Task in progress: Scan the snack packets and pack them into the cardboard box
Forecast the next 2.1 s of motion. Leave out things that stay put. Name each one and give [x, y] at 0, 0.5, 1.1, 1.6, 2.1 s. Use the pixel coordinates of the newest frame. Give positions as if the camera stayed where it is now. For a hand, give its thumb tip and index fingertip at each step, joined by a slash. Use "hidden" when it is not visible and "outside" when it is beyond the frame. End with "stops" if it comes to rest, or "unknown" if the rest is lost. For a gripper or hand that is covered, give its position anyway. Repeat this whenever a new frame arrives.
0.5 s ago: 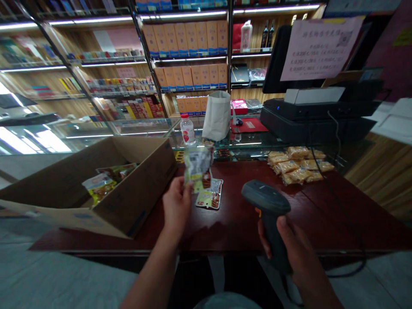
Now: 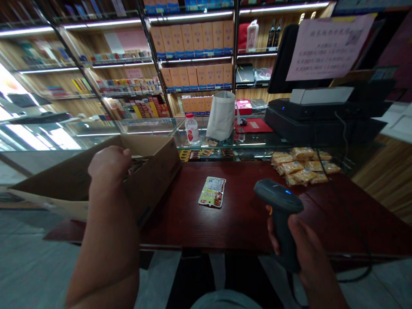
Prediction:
black barcode scanner: [281, 212] [291, 212] [267, 216] [262, 216] [282, 217]
green and silver snack packet: [212, 191] [214, 191] [221, 191] [220, 191] [137, 158]
left hand: [132, 153]/[130, 161] [210, 197]/[202, 192] [214, 198]/[212, 197] [214, 199]/[213, 198] [135, 148]/[130, 150]
right hand: [288, 213]/[269, 218] [300, 210]/[279, 209] [276, 216]/[257, 224] [270, 217]/[254, 230] [290, 219]/[269, 218]

